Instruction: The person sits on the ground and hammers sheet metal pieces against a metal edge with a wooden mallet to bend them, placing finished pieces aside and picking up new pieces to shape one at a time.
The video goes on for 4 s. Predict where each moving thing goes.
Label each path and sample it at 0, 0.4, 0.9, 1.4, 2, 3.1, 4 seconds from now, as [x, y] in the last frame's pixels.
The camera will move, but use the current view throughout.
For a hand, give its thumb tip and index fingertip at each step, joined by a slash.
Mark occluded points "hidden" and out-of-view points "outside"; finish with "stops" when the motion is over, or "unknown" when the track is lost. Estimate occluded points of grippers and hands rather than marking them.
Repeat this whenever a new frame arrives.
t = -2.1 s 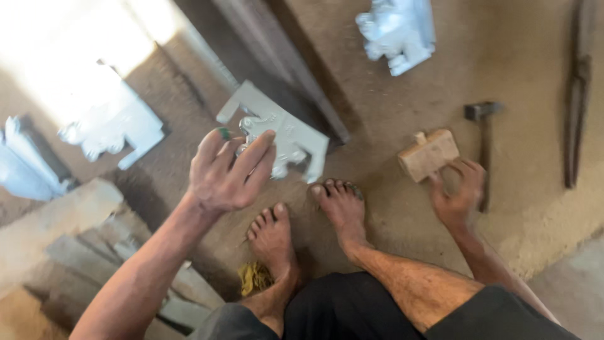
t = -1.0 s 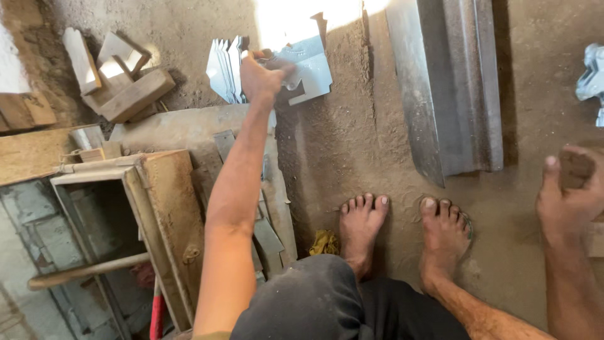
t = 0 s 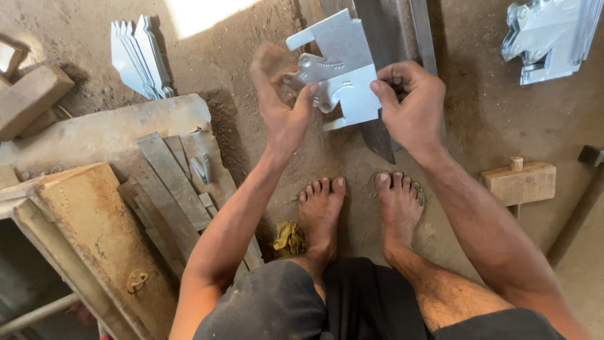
wooden mallet: [518, 185] [518, 185] [533, 172] [450, 93] [437, 84] outside [549, 66]
embossed sheet metal plate: [338, 71] [349, 74] [346, 76] [344, 70] [347, 73] [347, 67] [352, 69]
left hand: [314, 85]/[278, 52] [370, 117]/[350, 37] [370, 114]/[350, 39] [369, 116]/[354, 34] [368, 120]/[350, 38] [372, 118]/[345, 18] [370, 123]/[346, 21]
right hand: [377, 81]/[383, 77] [460, 121]/[468, 109] [517, 212]/[526, 216] [499, 183]/[495, 177] [475, 141]/[469, 140] [571, 154]/[538, 156] [485, 122]/[468, 121]

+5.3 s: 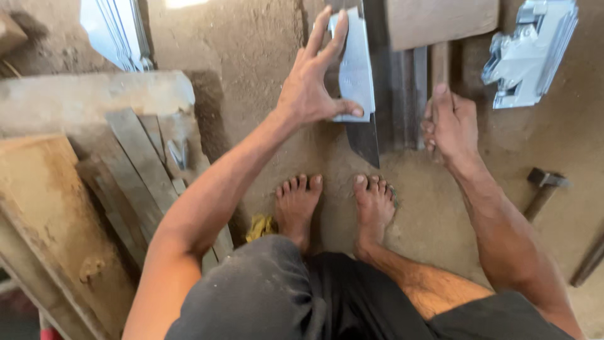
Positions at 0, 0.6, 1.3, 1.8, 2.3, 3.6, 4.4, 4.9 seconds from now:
wooden mallet: [442, 24] [561, 127] [518, 48] [559, 32] [484, 22] [439, 22] [591, 144] outside
embossed sheet metal plate: [349, 66] [352, 67] [354, 62] [353, 65] [350, 60] [351, 52] [354, 55] [359, 59]
left hand: [354, 120]/[340, 16] [366, 104]/[347, 19] [366, 109]/[341, 22] [367, 109]/[348, 15] [367, 107]/[345, 4] [360, 111]/[333, 3] [362, 114]/[339, 3] [364, 114]/[345, 5]
right hand: [455, 94]/[436, 123] [550, 157]/[496, 153] [521, 135]/[476, 142] [492, 94]/[454, 116] [451, 102]/[430, 132] [440, 107]/[428, 131] [535, 148]/[494, 140] [585, 142]/[526, 137]

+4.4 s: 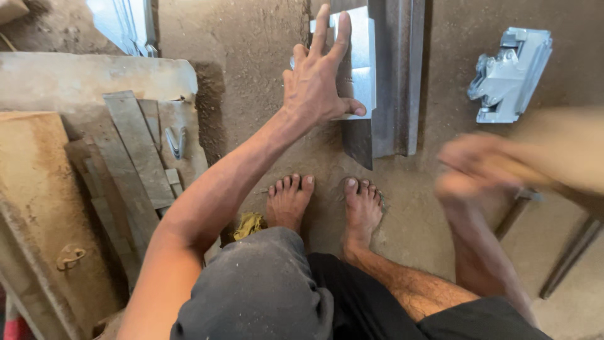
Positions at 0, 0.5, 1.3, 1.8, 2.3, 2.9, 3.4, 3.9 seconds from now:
wooden mallet: [562, 156] [574, 138] [545, 184] [446, 86] [437, 46] [554, 126] [560, 158] [549, 117]
embossed sheet metal plate: [353, 62] [359, 67] [357, 62] [357, 66] [358, 66] [357, 67] [360, 76] [359, 73]
left hand: [356, 120]/[343, 13] [358, 120]/[348, 16] [365, 113]/[359, 20] [364, 115]/[357, 25] stops
right hand: [514, 157]/[478, 150] [556, 155]/[506, 149] outside/[569, 183] [504, 147]/[490, 154] [481, 111]/[457, 118] [529, 128]/[493, 130] [526, 160]/[486, 161] [507, 145]/[474, 153]

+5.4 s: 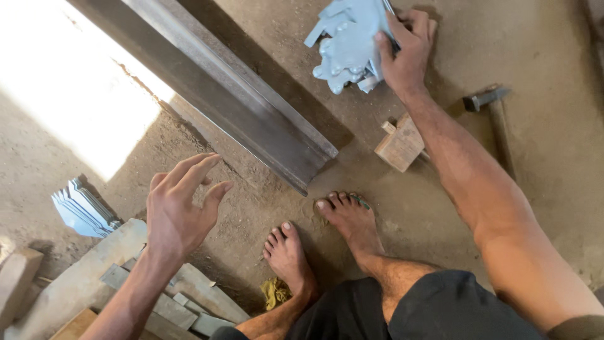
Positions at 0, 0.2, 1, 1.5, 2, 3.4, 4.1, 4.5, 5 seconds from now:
embossed sheet metal plate: [354, 40] [343, 43] [346, 43] [355, 41] [366, 33] stops
stack of triangular metal pieces: [83, 211] [83, 211] [83, 211] [83, 211] [83, 211] [86, 191] [82, 203] [241, 178] [266, 208]
left hand: [229, 187]/[216, 161] [254, 171]/[250, 141] [344, 67]/[316, 63] [319, 80]/[295, 64] [242, 268]/[252, 220] [110, 169]/[73, 183] [113, 181]/[76, 181] [255, 171]/[248, 162] [228, 190]/[262, 173]
right hand: [375, 20]/outside [375, 20]/[377, 5] [371, 16]/outside [386, 50]/[398, 37] [383, 144]/[387, 141] [394, 134]/[396, 129] [371, 136]/[376, 128] [272, 212]/[267, 163] [270, 215]/[260, 191]

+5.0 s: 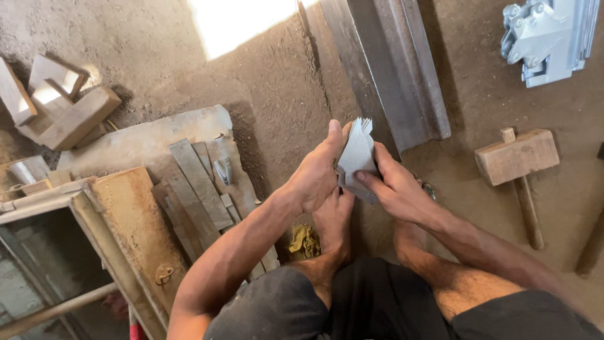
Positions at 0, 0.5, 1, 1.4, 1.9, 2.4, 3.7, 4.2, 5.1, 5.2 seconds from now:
embossed sheet metal plate: [547, 38] [547, 38] [547, 38] [547, 38] [535, 36] hidden hidden hidden hidden hidden
stack of bent metal plates: [551, 40] [551, 40] [551, 40] [551, 40] [540, 39] hidden hidden [564, 66] stops
stack of triangular metal pieces: [357, 159] [352, 156] [263, 95] [266, 93] [263, 91] [262, 95] [271, 98] stops
triangular sheet metal piece: hidden hidden hidden hidden hidden hidden [249, 91] [364, 153] [363, 105] [359, 98]
left hand: [330, 124]/[359, 126] [332, 141]/[349, 126] [265, 86]/[249, 58] [273, 96]/[240, 68] [278, 104]/[250, 76] [266, 100]/[242, 84] [248, 100]/[244, 87] [365, 186]/[372, 128] [362, 122]/[348, 90] [357, 112]/[341, 77]
right hand: [358, 167]/[356, 140] [360, 174]/[344, 173] [446, 130]/[459, 116] [567, 54]/outside [523, 23]/outside [401, 187]/[408, 182] [444, 132]/[457, 122] [363, 173]/[366, 115] [378, 139]/[371, 100] [373, 146]/[371, 103]

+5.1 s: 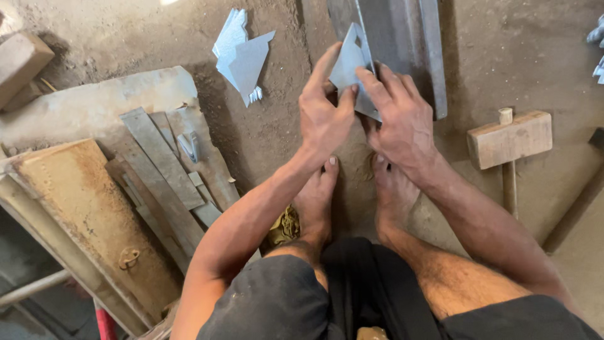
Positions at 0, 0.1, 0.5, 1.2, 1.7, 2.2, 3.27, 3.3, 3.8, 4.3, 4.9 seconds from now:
wooden mallet: [510, 142] [510, 142] [510, 142] [510, 142] [554, 96] hidden hidden hidden [449, 37] stops
triangular sheet metal piece: [353, 72] [349, 64] [345, 59] [340, 56] [365, 61] [371, 64] [370, 58] [369, 58] [366, 54] stops
left hand: [351, 93]/[336, 52] [345, 80]/[329, 35] [340, 76]/[326, 32] [331, 67]/[319, 27] [362, 73]/[348, 27] [367, 68]/[352, 28] [366, 71]/[354, 28] [366, 71]/[354, 28] [366, 71]/[351, 32] stops
right hand: [367, 114]/[363, 67] [362, 121]/[362, 71] [361, 111]/[361, 73] [499, 164]/[565, 156] [507, 185]/[492, 181] outside/[597, 197] outside/[568, 151] [591, 149]/[553, 144] [495, 126]/[478, 133] [595, 147]/[560, 152] [492, 123]/[477, 135]

